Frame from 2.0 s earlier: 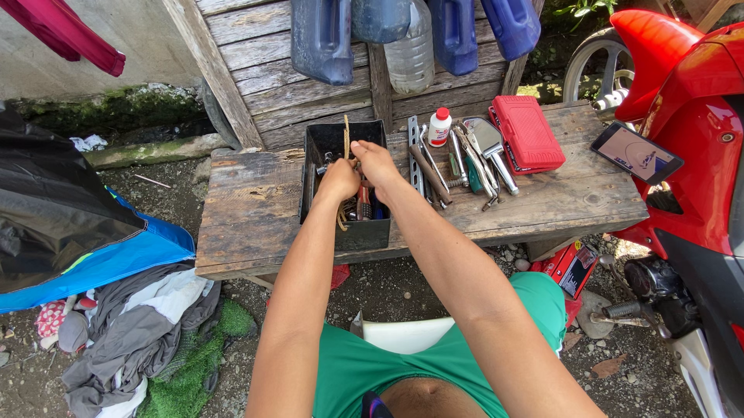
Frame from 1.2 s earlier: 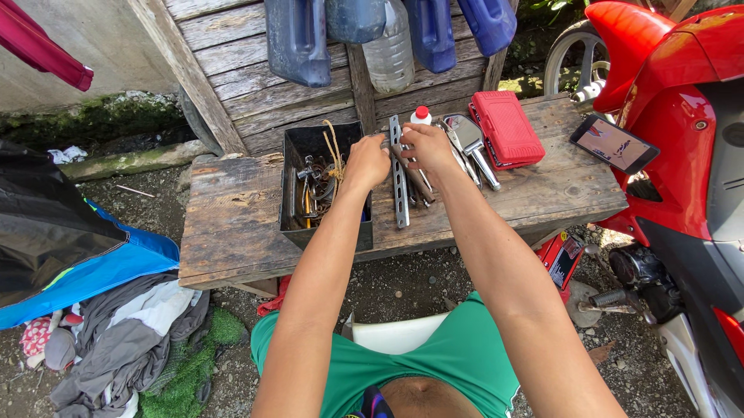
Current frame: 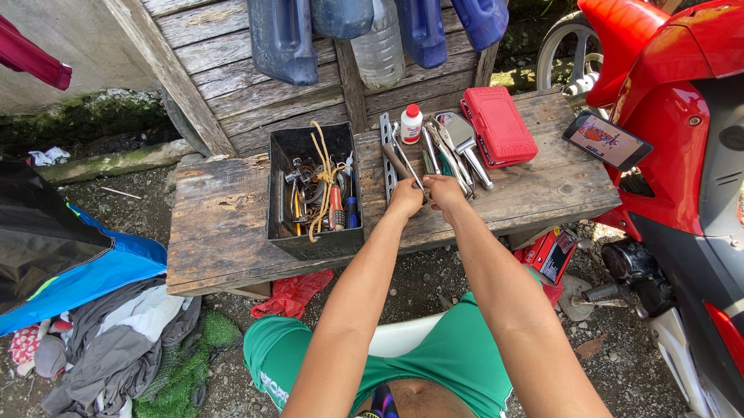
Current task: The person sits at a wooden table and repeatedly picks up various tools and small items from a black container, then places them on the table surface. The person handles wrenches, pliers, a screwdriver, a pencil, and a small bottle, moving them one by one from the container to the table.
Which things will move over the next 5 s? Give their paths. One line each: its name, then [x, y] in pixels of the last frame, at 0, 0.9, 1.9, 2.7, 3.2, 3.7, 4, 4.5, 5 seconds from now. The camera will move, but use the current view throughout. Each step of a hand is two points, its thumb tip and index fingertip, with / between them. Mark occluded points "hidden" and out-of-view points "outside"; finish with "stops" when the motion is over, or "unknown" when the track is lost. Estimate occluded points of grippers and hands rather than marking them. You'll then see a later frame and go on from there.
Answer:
rusty brown metal bar: [400, 167] [402, 176] [398, 147] [343, 124] [328, 145] [333, 168] [337, 171] [340, 171] hidden
left hand: [417, 190]/[418, 183] [421, 190]/[413, 183] [407, 171]/[399, 156] [359, 136]/[348, 132] [343, 152]/[338, 148] [341, 176]/[345, 183] [346, 186]/[345, 186] [345, 186]/[346, 179] [346, 196]/[352, 184]
right hand: [424, 180]/[422, 179] [423, 192]/[416, 197] [406, 187]/[406, 166] [358, 168]/[360, 137] [347, 170]/[347, 138] [325, 153]/[328, 153] [318, 161]/[341, 162] [319, 165]/[339, 168] [321, 167]/[333, 173]

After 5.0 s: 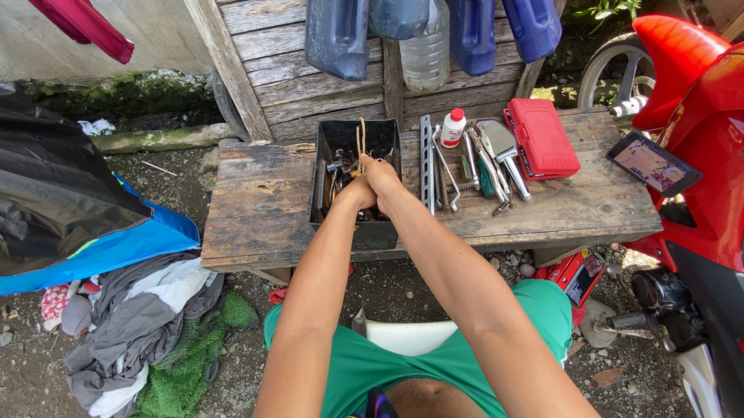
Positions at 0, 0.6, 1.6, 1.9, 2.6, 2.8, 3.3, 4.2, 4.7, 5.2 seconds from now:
chrome ratchet wrench with socket: [514, 173] [514, 173] [514, 173] [514, 173] [514, 173] [512, 167] [509, 157] [508, 154] [490, 147] [483, 145]
left hand: [382, 187]/[387, 177] [382, 202]/[391, 187] [383, 183]/[383, 177] [404, 159]/[407, 154] [473, 173]/[476, 145] [482, 179]/[481, 156] [495, 197]/[501, 173] [492, 199]/[494, 172] [487, 191]/[475, 152] [477, 193]/[475, 148]
right hand: [364, 156]/[372, 164] [360, 160]/[382, 163] [371, 150]/[383, 144] [404, 135]/[406, 126] [486, 149]/[485, 140] [503, 160]/[501, 151] [501, 182]/[514, 166] [503, 172]/[515, 159] [487, 164]/[496, 149] [479, 167]/[485, 148]

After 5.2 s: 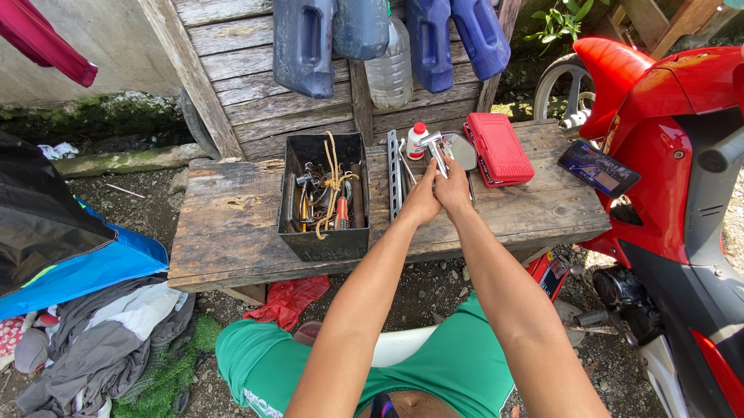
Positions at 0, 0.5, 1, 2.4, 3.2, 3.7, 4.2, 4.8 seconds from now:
chrome ratchet wrench with socket: [436, 153] [432, 146] [426, 146] [318, 151] [321, 179] hidden hidden [327, 180]
left hand: [435, 199]/[431, 157] [432, 194]/[428, 148] [425, 193]/[423, 146] [323, 159]/[319, 147] [323, 190]/[316, 177] [318, 182]/[318, 168] [317, 172]/[316, 177] [317, 192]/[319, 169]
right hand: [435, 173]/[441, 156] [433, 166]/[437, 149] [425, 167]/[429, 148] [323, 185]/[324, 149] [334, 210]/[329, 192] [330, 210]/[327, 201] [329, 207]/[326, 189] [333, 214]/[328, 188]

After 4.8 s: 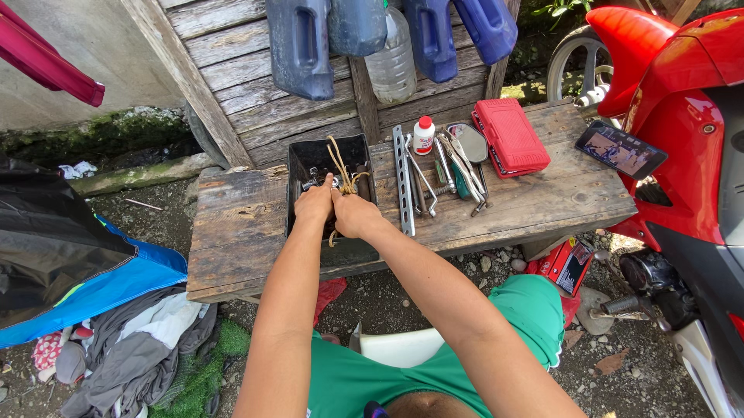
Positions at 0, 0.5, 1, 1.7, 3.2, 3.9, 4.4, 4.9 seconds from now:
chrome ratchet wrench with socket: [336, 183] [333, 191] [329, 199] stops
small white bottle with red cap: [423, 136] [423, 136] [423, 136] [429, 122] [440, 129] [386, 111] [321, 136] [308, 152]
left hand: [326, 196]/[327, 172] [329, 200]/[328, 179] [378, 159]/[376, 138] [426, 137]/[427, 119] [440, 110]/[430, 105] [389, 114]/[385, 92] [324, 137]/[316, 118] [314, 153]/[303, 136]
right hand: [344, 219]/[337, 192] [338, 199]/[332, 173] [385, 155]/[379, 133] [434, 135]/[432, 116] [422, 140]/[445, 110] [376, 137]/[392, 103] [326, 154]/[334, 120] [325, 167]/[323, 136]

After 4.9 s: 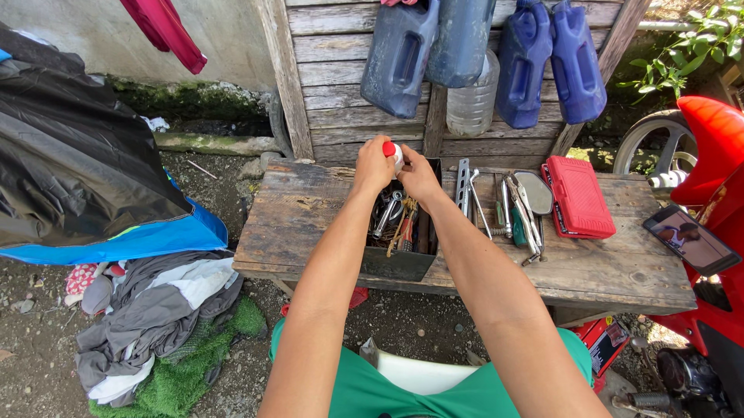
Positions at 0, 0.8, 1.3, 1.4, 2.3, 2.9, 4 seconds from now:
small white bottle with red cap: [393, 157] [374, 210] [366, 237] [366, 238] [369, 233] stops
left hand: [393, 159]/[387, 141] [376, 198]/[368, 185] [364, 235]/[362, 220] [364, 235]/[365, 220] [395, 201]/[390, 194] [433, 188]/[431, 172] [494, 218]/[502, 208]
right hand: [398, 175]/[402, 145] [378, 206]/[374, 190] [374, 244]/[374, 231] [375, 245]/[375, 233] [401, 196]/[394, 180] [434, 184]/[435, 162] [510, 210]/[509, 196]

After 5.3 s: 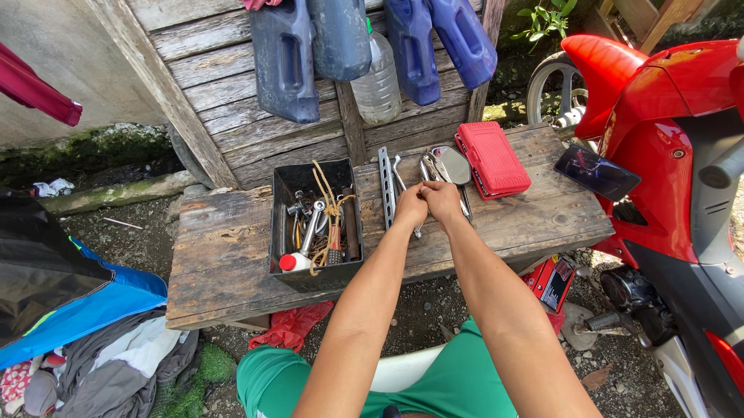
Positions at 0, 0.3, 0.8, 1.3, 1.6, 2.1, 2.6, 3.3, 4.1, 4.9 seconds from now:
small olive-green metal tool: [424, 192] [409, 181] [377, 152] [332, 141] [319, 150] [328, 193] hidden hidden hidden hidden
left hand: [422, 195]/[425, 184] [413, 179]/[414, 175] [379, 151]/[381, 148] [337, 140]/[339, 132] [327, 151]/[328, 146] [338, 202]/[333, 192] [338, 247]/[334, 238] [333, 266]/[331, 251] [325, 255]/[325, 246] [318, 242]/[318, 228]
right hand: [424, 189]/[424, 184] [411, 174]/[413, 168] [378, 145]/[383, 133] [333, 135]/[337, 118] [322, 142]/[324, 130] [335, 192]/[331, 182] [327, 225]/[329, 223] [336, 257]/[328, 238] [329, 248]/[312, 223] [321, 244]/[303, 219]

